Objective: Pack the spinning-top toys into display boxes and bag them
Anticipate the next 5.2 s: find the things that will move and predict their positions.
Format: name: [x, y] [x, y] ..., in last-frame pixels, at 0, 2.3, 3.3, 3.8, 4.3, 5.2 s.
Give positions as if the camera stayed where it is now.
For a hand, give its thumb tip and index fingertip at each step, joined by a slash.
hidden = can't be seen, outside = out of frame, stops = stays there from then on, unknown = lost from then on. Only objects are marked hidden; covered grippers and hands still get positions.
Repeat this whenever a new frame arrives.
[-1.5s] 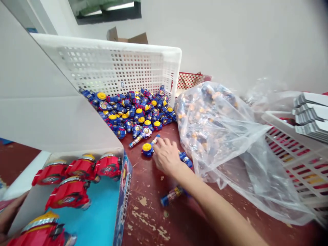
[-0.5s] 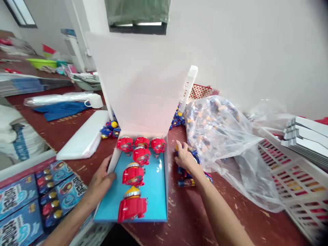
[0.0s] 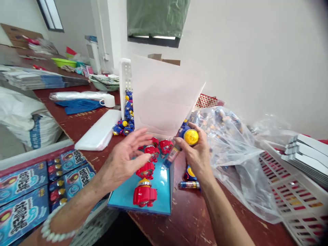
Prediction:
blue spinning-top toy: hidden [112, 157] [122, 143] [128, 150] [135, 155] [132, 153]
blue spinning-top toy: hidden [223, 198] [166, 160] stops
left hand: [149, 153]/[145, 130] [117, 157]/[111, 148] [128, 145]/[126, 138] [135, 154]/[135, 146] [138, 159]/[139, 152] [150, 156]/[155, 152]

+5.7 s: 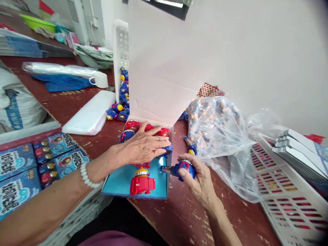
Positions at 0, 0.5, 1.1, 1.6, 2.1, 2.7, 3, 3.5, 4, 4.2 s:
blue spinning-top toy: [183, 169] [172, 165] [162, 161] [164, 166] stops
blue spinning-top toy: [192, 149] [192, 149] [192, 149] [188, 141] [196, 155] [187, 196] [141, 157] [122, 148] [118, 148] [114, 160]
left hand: [164, 151]/[171, 149] [161, 150]/[170, 142] [161, 149]/[170, 136] [155, 134]/[163, 125] [165, 183]/[179, 173] [149, 182]/[159, 163] [120, 166]/[130, 163] [106, 164]/[116, 164] [107, 161]/[105, 143] [111, 171]/[113, 154]
right hand: [180, 168]/[179, 159] [160, 167]/[161, 158] [152, 166]/[153, 158] [189, 152]/[186, 142] [196, 161]/[192, 147] [224, 195]/[179, 157] [128, 190]/[134, 131] [107, 160]/[121, 123] [99, 159]/[109, 138] [97, 171]/[106, 152]

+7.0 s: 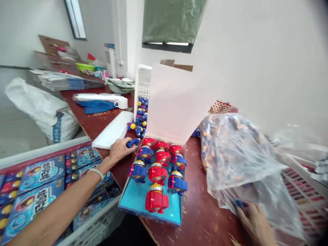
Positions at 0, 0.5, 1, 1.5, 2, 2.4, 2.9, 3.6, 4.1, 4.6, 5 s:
blue spinning-top toy head: [134, 142] [115, 137] [150, 244] outside outside outside outside [208, 203] stops
blue spinning-top toy head: hidden [116, 155] outside outside outside outside outside outside outside outside outside
clear tube handle with blue cap: [239, 204] [239, 193] [196, 227] [207, 240] outside outside outside [228, 216] stops
clear tube handle with blue cap: hidden hidden [250, 211] [250, 211] [250, 211] [250, 211] [250, 211] [251, 207] outside outside outside
left hand: [137, 146]/[133, 143] [118, 138]/[121, 140] outside/[161, 229] outside outside outside outside outside outside outside outside
right hand: [239, 206]/[240, 205] [238, 197]/[236, 191] [199, 244]/[190, 220] outside/[216, 228] outside outside outside [249, 207]/[247, 203] outside outside outside

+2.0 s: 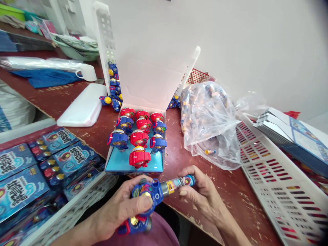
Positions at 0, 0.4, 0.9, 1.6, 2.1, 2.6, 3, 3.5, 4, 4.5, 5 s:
blue spinning-top toy head: [148, 195] [152, 196] [160, 194] [183, 154] stops
blue spinning-top toy head: [135, 223] [142, 222] [155, 216] [148, 205] [152, 203] [148, 209] [144, 203] [132, 195] [122, 193] [111, 184] [69, 153]
clear tube handle with blue cap: [179, 182] [183, 184] [188, 183] [196, 159] stops
clear tube handle with blue cap: [210, 152] [210, 152] [210, 152] [212, 151] [179, 202] [173, 212] [165, 209] [154, 204] [142, 202] [131, 194] [83, 144]
left hand: [155, 199]/[156, 192] [162, 198]/[164, 193] [175, 196]/[171, 186] [154, 184]/[156, 193] [157, 188]/[155, 190] [155, 205]/[153, 211] [150, 200]/[149, 202] [140, 194]/[137, 193] [128, 195]/[126, 192] [116, 181]/[117, 171] [91, 159]/[79, 142]
right hand: [178, 187]/[180, 180] [186, 188]/[182, 179] [193, 176]/[188, 177] [211, 152]/[210, 150] [171, 215]/[169, 202] [166, 212]/[164, 216] [164, 212]/[161, 212] [157, 200]/[151, 211] [144, 201]/[141, 208] [139, 193]/[138, 199] [124, 206]/[124, 185]

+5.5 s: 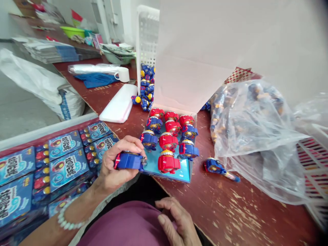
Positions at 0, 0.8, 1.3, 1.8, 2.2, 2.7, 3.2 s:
blue display box with white-lined lid: [168, 139] [168, 139] [168, 139] [176, 141] stops
blue spinning-top toy head: [214, 167] [212, 165] [228, 178] [194, 169] [197, 172] stops
blue spinning-top toy head: [129, 161] [140, 158] [150, 155] stops
clear tube handle with blue cap: [232, 177] [216, 177] [199, 178] hidden hidden hidden hidden
left hand: [142, 166]/[140, 152] [144, 164]/[151, 151] [130, 141]/[133, 129] [142, 134]/[149, 126] [150, 133]/[154, 124] [161, 132]/[164, 126] [162, 121]/[164, 108]
right hand: [161, 218]/[156, 206] [210, 168]/[208, 155] [219, 183]/[239, 164] [189, 178]/[191, 157] [209, 179]/[218, 155] [205, 161]/[199, 146] [281, 67]/[250, 76]

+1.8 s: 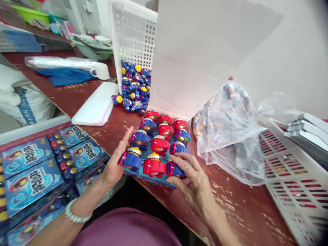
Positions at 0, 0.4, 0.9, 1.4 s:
left hand: [121, 139]/[130, 128] [130, 137]/[136, 127] [142, 135]/[146, 128] [141, 124]/[144, 110]
right hand: [171, 179]/[173, 158] [189, 177]/[197, 154] [186, 160]/[180, 146] [243, 72]/[221, 79]

